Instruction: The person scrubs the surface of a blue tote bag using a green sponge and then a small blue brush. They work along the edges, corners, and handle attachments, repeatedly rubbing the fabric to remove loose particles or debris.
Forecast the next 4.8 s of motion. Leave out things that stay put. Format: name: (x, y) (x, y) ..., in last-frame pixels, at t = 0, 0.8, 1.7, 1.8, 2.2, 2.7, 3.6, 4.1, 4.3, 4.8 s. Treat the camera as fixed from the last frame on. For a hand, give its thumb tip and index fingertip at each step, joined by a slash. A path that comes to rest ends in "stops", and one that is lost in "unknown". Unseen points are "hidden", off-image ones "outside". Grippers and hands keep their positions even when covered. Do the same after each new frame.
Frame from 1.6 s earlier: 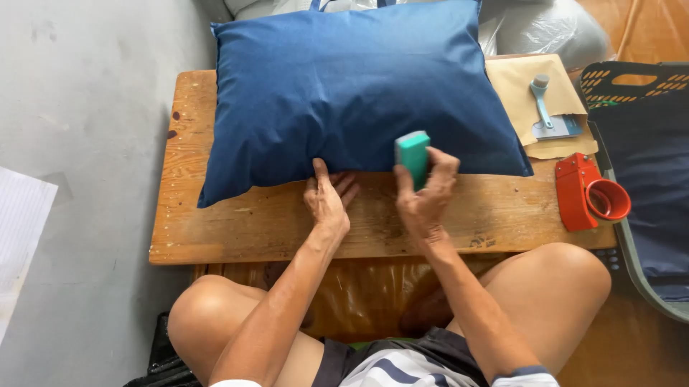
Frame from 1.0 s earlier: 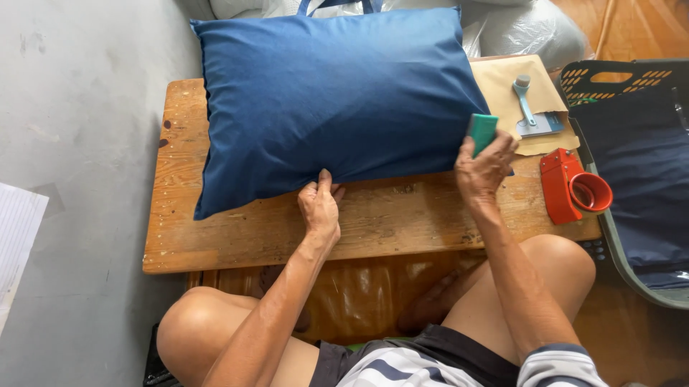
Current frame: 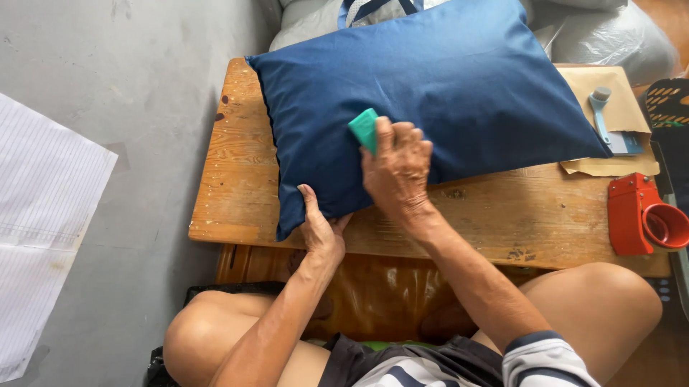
green sponge block: (368, 133) (456, 150) (498, 152) (405, 155) (466, 118) (495, 90) (368, 174) (349, 204) (351, 151) (341, 188)
left hand: (299, 177)/(312, 189) (299, 178)/(322, 196) (300, 182)/(327, 194) (302, 182)/(327, 193) (312, 180)/(336, 191) (347, 191)/(371, 203) (315, 188)/(314, 199) (305, 201)/(306, 209) (322, 204)/(322, 214) (309, 178)/(313, 190)
right hand: (367, 151)/(382, 117) (443, 161)/(470, 139) (483, 153)/(517, 146) (391, 166)/(417, 141) (457, 130)/(486, 102) (485, 103)/(515, 75) (363, 188)/(377, 156) (351, 218)/(350, 192) (352, 167)/(357, 133) (345, 201)/(343, 175)

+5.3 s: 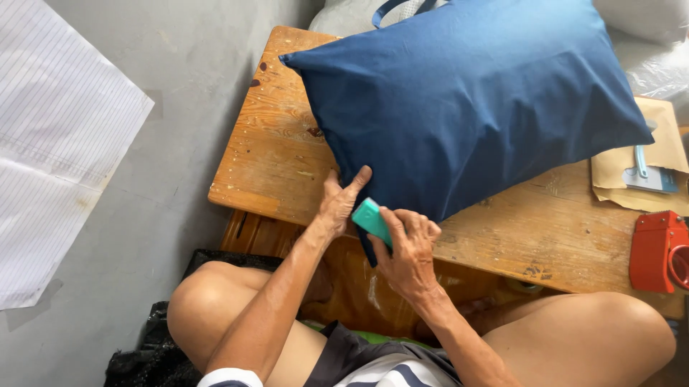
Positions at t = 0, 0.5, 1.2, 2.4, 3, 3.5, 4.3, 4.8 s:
blue tote bag: (463, 102) (492, 62) (484, 77) (484, 85) (481, 84) (477, 91) stops
green sponge block: (374, 221) (419, 157) (386, 186) (399, 202) (451, 141) (430, 201) (454, 183) (445, 163)
left hand: (379, 161)/(346, 163) (393, 114)/(367, 132) (362, 147)/(365, 159) (371, 171)/(374, 176) (367, 174)/(368, 183) (368, 176)/(368, 186) (367, 177)/(367, 187) (367, 173)/(369, 179)
right hand: (370, 234)/(380, 209) (414, 172)/(425, 143) (382, 201)/(390, 176) (398, 214)/(397, 192) (443, 155)/(454, 131) (434, 214)/(429, 192) (453, 195)/(457, 174) (437, 175)/(455, 148)

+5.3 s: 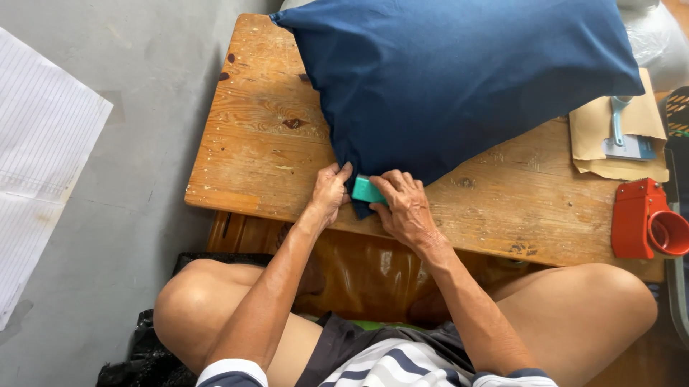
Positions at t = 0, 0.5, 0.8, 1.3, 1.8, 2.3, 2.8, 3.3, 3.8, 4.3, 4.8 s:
blue tote bag: (458, 65) (455, 70) (462, 57) (455, 88) (443, 91) (435, 96) (434, 97) (438, 98) (448, 68) (457, 66) (462, 82)
green sponge block: (370, 190) (371, 235) (466, 153) (510, 125) (437, 159) (420, 191) (427, 216) (449, 212) (484, 172) (497, 114) (418, 174)
left hand: (349, 165)/(353, 170) (345, 164)/(347, 170) (344, 124)/(339, 128) (425, 196)/(414, 196) (388, 167)/(386, 174) (379, 174)/(377, 182) (383, 169)/(382, 180) (383, 173)/(381, 182) (407, 170)/(403, 175) (427, 168)/(421, 167) (402, 166)/(397, 170)
right hand: (369, 207)/(370, 180) (371, 245)/(362, 225) (463, 153)/(477, 135) (505, 139)/(519, 110) (433, 168)/(442, 148) (419, 203)/(423, 183) (428, 230)/(424, 204) (449, 228)/(451, 202) (474, 182)/(495, 160) (484, 132)/(514, 99) (412, 189)/(419, 166)

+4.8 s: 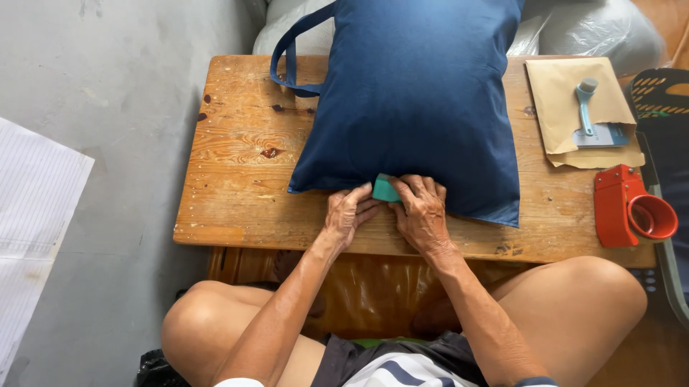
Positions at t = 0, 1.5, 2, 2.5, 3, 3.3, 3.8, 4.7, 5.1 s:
blue tote bag: (418, 97) (410, 96) (410, 101) (414, 101) (408, 104) (405, 98) (403, 90) (408, 75) (398, 75)
green sponge block: (390, 189) (370, 134) (330, 183) (321, 195) (317, 156) (301, 186) (313, 240) (357, 38) (348, 48)
left hand: (373, 183)/(372, 187) (345, 190)/(352, 197) (329, 201)/(334, 205) (311, 186)/(307, 190) (291, 176)/(311, 182) (255, 170)/(307, 177) (250, 204)/(251, 191) (324, 170)/(327, 171) (319, 175)/(321, 175)
right hand: (387, 204)/(389, 181) (367, 155)/(373, 123) (328, 199)/(328, 176) (321, 214)/(314, 175) (313, 170)/(316, 145) (295, 199)/(301, 175) (308, 234)/(291, 220) (360, 47)/(346, 28) (360, 56)/(340, 35)

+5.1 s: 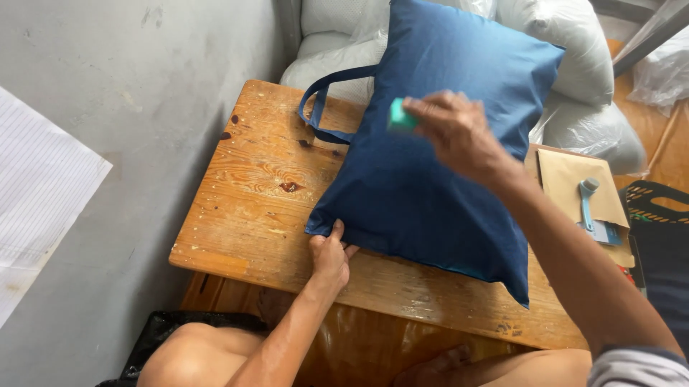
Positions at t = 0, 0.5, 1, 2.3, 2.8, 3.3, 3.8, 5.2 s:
blue tote bag: (441, 145) (446, 142) (449, 150) (451, 144) (460, 146) (462, 140) (459, 142) (467, 170)
green sponge block: (407, 115) (418, 204) (503, 84) (504, 245) (575, 181) (566, 196) stops
small light blue brush: (587, 203) (587, 203) (587, 203) (587, 203) (585, 197) (583, 193) (590, 200) (365, 289)
left hand: (341, 219)/(341, 218) (338, 222)/(336, 220) (339, 220)/(340, 225) (339, 218)/(333, 218) (341, 216)/(333, 216) (341, 216)/(334, 212) (340, 217)/(334, 213) (341, 256)/(340, 253)
right hand: (420, 127)/(406, 104) (422, 216)/(410, 197) (505, 95)/(503, 68) (507, 258)/(500, 233) (563, 183)/(588, 173) (586, 203)/(587, 203) (587, 215)/(605, 213) (371, 298)/(365, 280)

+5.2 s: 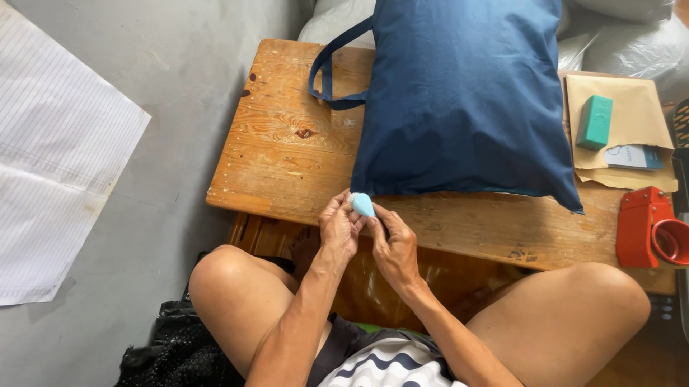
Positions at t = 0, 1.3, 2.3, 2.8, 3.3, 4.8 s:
small light blue brush: (367, 212) (365, 212) (391, 211) (425, 204) (454, 205) (418, 223)
left hand: (351, 192)/(351, 191) (353, 202)/(355, 206) (356, 194)/(359, 199) (359, 192)/(364, 196) (381, 185)/(389, 193) (388, 195)/(392, 203)
right hand: (371, 217)/(366, 202) (367, 220)/(363, 202) (387, 219)/(388, 198) (422, 212)/(425, 191) (446, 212)/(452, 192) (408, 227)/(409, 207)

